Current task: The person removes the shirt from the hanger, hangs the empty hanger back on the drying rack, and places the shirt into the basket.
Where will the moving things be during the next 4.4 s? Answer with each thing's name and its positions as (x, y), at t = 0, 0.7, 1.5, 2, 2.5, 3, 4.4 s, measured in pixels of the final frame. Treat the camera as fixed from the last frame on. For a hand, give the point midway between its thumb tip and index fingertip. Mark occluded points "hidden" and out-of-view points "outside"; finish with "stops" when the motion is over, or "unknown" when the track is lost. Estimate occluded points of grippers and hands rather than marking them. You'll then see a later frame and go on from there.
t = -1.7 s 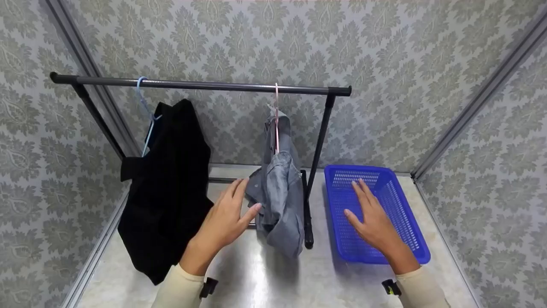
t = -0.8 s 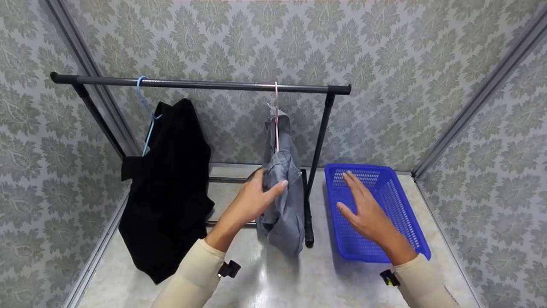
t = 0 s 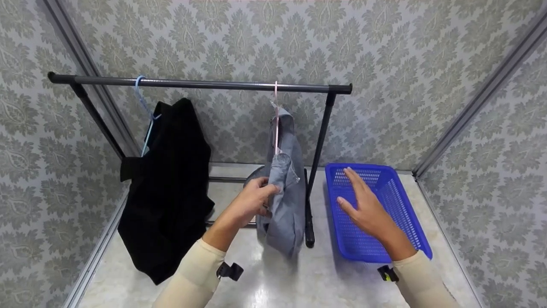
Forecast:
gray button shirt: (285, 190) (271, 188) (259, 205) (254, 213) (256, 225) (270, 230) (298, 229)
pink clothes hanger: (277, 140) (260, 136) (266, 155) (261, 164) (273, 185) (302, 192) (321, 186)
left hand: (275, 183) (254, 180) (228, 199) (217, 206) (218, 211) (245, 203) (272, 180)
right hand: (337, 182) (337, 179) (329, 168) (311, 162) (310, 164) (305, 177) (326, 169)

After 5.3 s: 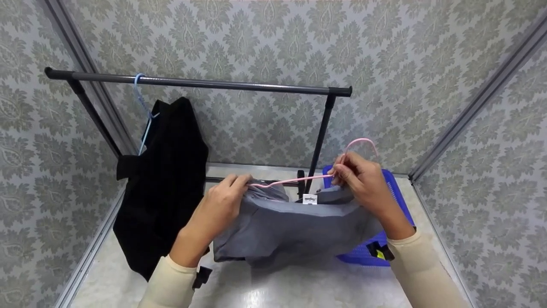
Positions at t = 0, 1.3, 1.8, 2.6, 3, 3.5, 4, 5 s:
gray button shirt: (292, 229) (279, 235) (277, 238) (284, 239) (284, 239) (284, 239) (279, 240) (287, 237)
pink clothes hanger: (321, 187) (312, 189) (305, 191) (299, 191) (298, 191) (297, 191) (293, 188) (267, 176)
left hand: (244, 182) (218, 183) (218, 185) (260, 194) (249, 190) (244, 191) (235, 192) (208, 189)
right hand: (330, 166) (320, 170) (309, 172) (303, 172) (301, 173) (299, 173) (311, 182) (336, 177)

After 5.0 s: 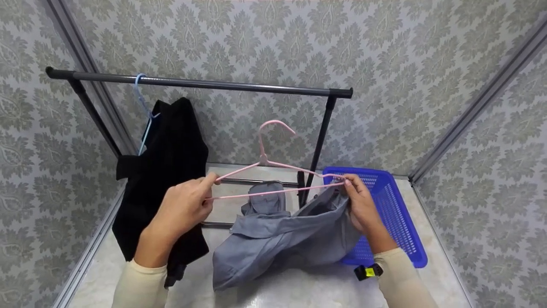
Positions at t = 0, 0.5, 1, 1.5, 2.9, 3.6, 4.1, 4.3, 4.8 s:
gray button shirt: (286, 238) (273, 247) (268, 249) (272, 250) (272, 250) (272, 250) (275, 246) stops
pink clothes hanger: (267, 177) (268, 166) (256, 154) (242, 155) (197, 145) (202, 140) stops
left hand: (208, 189) (211, 185) (203, 180) (188, 184) (166, 164) (249, 202) (258, 261) stops
right hand: (336, 179) (299, 194) (269, 209) (283, 204) (327, 218) (299, 228) (283, 237) (280, 241) (282, 253)

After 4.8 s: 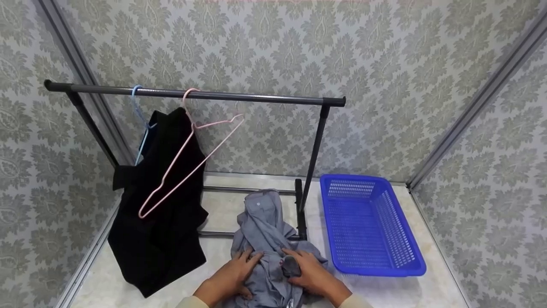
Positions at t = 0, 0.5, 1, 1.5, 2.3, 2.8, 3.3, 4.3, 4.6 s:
left hand: (254, 272) (254, 261) (251, 236) (249, 234) (252, 236) (254, 241) (257, 238) (259, 231) (258, 236)
right hand: (280, 262) (283, 263) (290, 240) (286, 225) (277, 245) (278, 256) (285, 254) (294, 227) (287, 236)

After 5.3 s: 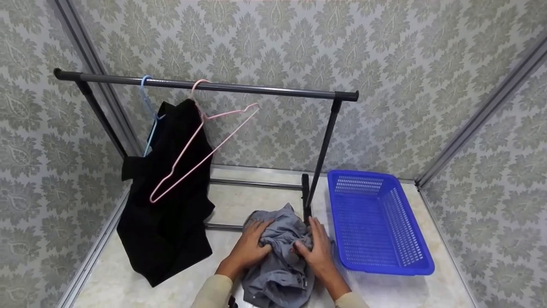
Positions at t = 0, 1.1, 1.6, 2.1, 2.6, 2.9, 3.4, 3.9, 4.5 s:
gray button shirt: (281, 254) (284, 241) (282, 246) (284, 248) (286, 249) (288, 249) (291, 248) (302, 240) (333, 227)
left hand: (265, 230) (262, 221) (262, 224) (266, 223) (271, 223) (275, 221) (279, 217) (290, 208) (320, 192)
right hand: (298, 229) (298, 226) (300, 220) (293, 223) (297, 222) (297, 222) (298, 218) (310, 208) (341, 192)

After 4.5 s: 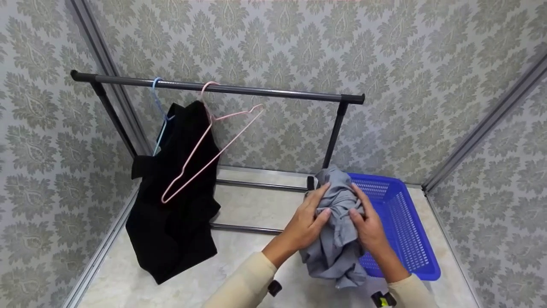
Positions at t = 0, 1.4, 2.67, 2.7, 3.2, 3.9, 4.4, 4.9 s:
gray button shirt: (338, 229) (373, 230) stops
left hand: (325, 194) (349, 203) (280, 215) (279, 215) (269, 216) (251, 218) stops
right hand: (346, 195) (375, 194) (349, 217) (349, 218) (348, 220) (360, 218) (358, 207) (354, 215)

